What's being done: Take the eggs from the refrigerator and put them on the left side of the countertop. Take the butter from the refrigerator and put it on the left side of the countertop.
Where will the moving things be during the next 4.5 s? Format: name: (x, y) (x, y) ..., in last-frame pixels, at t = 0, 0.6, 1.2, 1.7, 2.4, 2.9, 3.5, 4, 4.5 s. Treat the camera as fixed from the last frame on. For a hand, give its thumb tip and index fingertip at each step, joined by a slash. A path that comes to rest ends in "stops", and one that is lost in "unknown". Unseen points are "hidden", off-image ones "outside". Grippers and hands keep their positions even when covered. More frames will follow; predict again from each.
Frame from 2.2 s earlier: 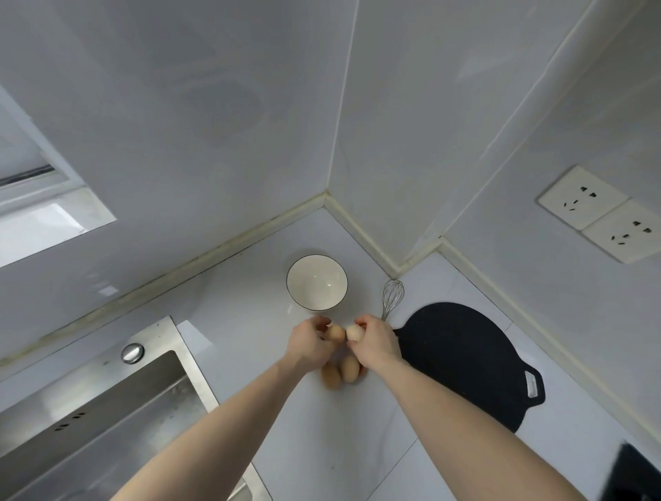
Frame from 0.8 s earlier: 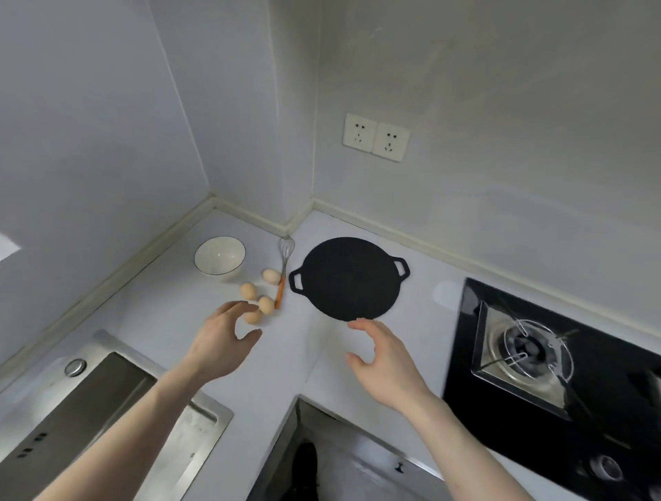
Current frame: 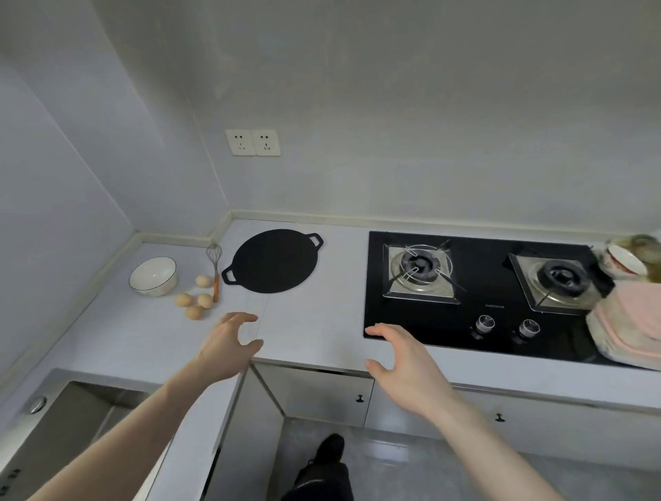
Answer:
left hand: (258, 342)/(255, 320) (182, 336)/(166, 331) (183, 323)/(172, 317) (184, 326)/(169, 323) (185, 349)/(175, 342) (295, 356)/(304, 336) outside outside unknown
right hand: (369, 358)/(366, 327) (281, 331)/(277, 309) (247, 303)/(244, 289) (242, 298)/(238, 285) (268, 308)/(264, 292) (363, 362)/(357, 335) outside unknown

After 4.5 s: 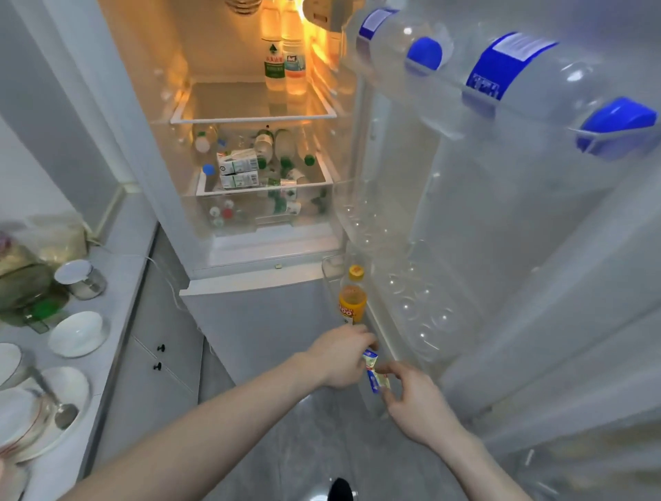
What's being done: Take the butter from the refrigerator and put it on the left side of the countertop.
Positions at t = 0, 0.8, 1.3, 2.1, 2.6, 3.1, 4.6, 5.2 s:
small blue and gold butter pack: (370, 357) (340, 356) (320, 355) (255, 389) outside outside hidden hidden
small blue and gold butter pack: (377, 381) (382, 383) (378, 386) (336, 373) (254, 455) outside hidden hidden
left hand: (361, 357)/(370, 348) (369, 354)/(375, 345) (314, 353)/(307, 357) (248, 388)/(244, 388) outside outside unknown
right hand: (385, 391)/(373, 371) (385, 389)/(383, 378) (383, 386)/(381, 372) (342, 368)/(338, 363) (250, 442)/(251, 433) outside unknown

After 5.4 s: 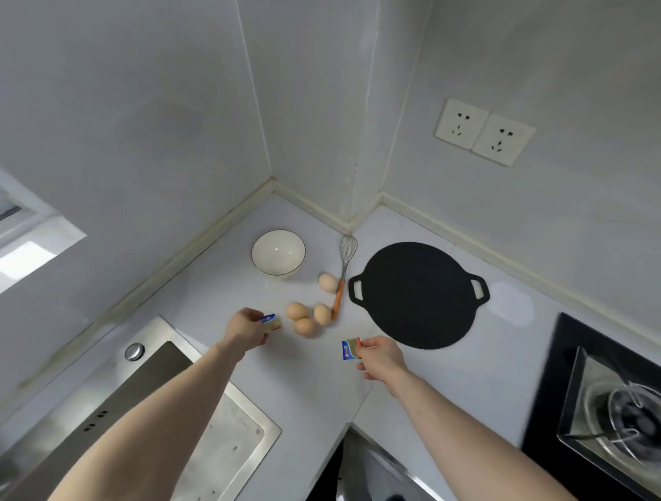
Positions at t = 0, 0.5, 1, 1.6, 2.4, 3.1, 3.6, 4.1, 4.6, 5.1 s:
small blue and gold butter pack: (351, 349) (337, 353) (325, 342) stops
left hand: (266, 328)/(262, 321) (253, 340)/(255, 322) (256, 346)/(267, 335) (403, 412)/(422, 410) unknown
right hand: (357, 343)/(361, 344) (343, 358)/(345, 352) (340, 376)/(344, 358) (469, 475)/(477, 438) unknown

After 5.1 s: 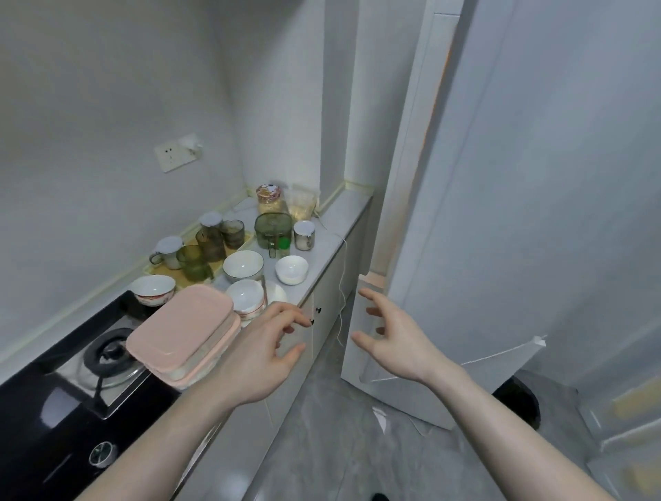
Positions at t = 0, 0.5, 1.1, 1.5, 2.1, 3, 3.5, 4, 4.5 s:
white upper refrigerator door: (527, 207) (465, 154) (449, 147) (446, 150) hidden hidden hidden hidden hidden
left hand: (302, 344)/(311, 326) (288, 280)/(289, 268) (277, 274)/(278, 260) (272, 276)/(271, 262) outside/(60, 491) unknown
right hand: (353, 333)/(360, 288) (352, 273)/(353, 229) (376, 230)/(371, 200) (374, 228)/(372, 201) (155, 417)/(115, 394) unknown

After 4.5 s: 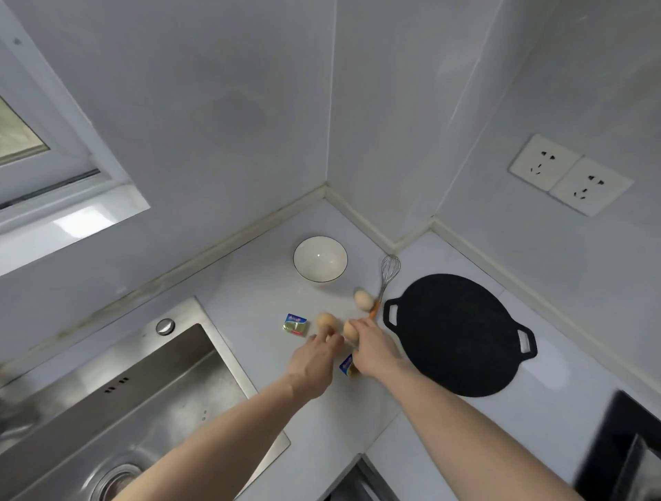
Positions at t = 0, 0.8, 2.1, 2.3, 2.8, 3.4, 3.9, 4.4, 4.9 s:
brown egg: (334, 341) (344, 345) (534, 352) (559, 353) (552, 327) (546, 324) stops
brown egg: (351, 331) (387, 347) (574, 372) (568, 366) (559, 345) (550, 337) (569, 344) (569, 362) (569, 362)
left hand: (325, 359)/(335, 343) (349, 352)/(347, 336) (552, 363)/(552, 349) (548, 357)/(552, 344) (546, 331)/(544, 324) (541, 322)/(536, 313) (480, 334)/(492, 319) (329, 334)/(331, 310) (326, 329)/(329, 315)
right hand: (359, 347)/(351, 321) (383, 352)/(388, 338) (581, 374)/(585, 381) (574, 367)/(580, 375) (565, 343)/(563, 342) (556, 339)/(556, 333) (570, 346)/(570, 327) (377, 312)/(378, 288) (358, 316)/(355, 299)

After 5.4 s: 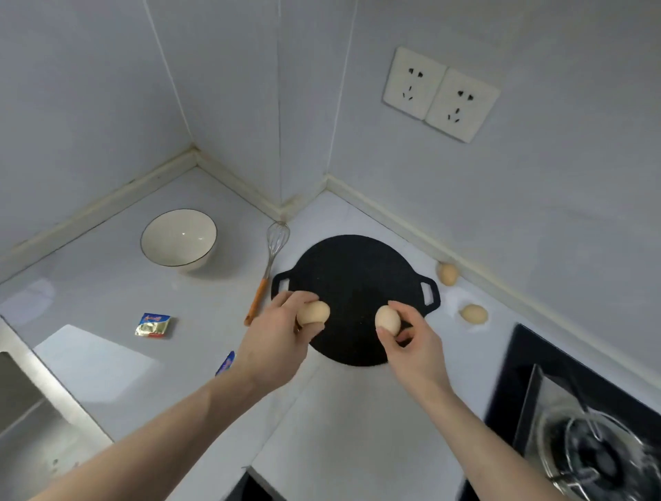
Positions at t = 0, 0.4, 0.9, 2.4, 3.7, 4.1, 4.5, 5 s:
brown egg: (314, 312) (442, 324) (461, 307) (460, 287) stops
pale brown egg: (387, 320) (486, 346) (497, 329) (497, 301) stops
small blue and gold butter pack: (153, 325) (153, 325) (153, 325) (153, 325) (177, 330) (260, 335) (409, 334) (453, 334)
small blue and gold butter pack: (226, 364) (226, 364) (226, 364) (226, 364) (236, 379) (326, 376) (455, 354) (487, 345)
left hand: (321, 321)/(318, 296) (447, 332)/(440, 312) (466, 313)/(458, 296) (452, 291)/(449, 279) (169, 343)/(177, 333) (261, 351)/(262, 331) (404, 344)/(415, 319) (444, 342)/(461, 322)
right hand: (380, 328)/(387, 303) (478, 346)/(487, 332) (493, 329)/(502, 320) (483, 299)/(505, 305) (234, 391)/(239, 362) (318, 393)/(327, 364) (445, 362)/(459, 347) (487, 357)/(494, 336)

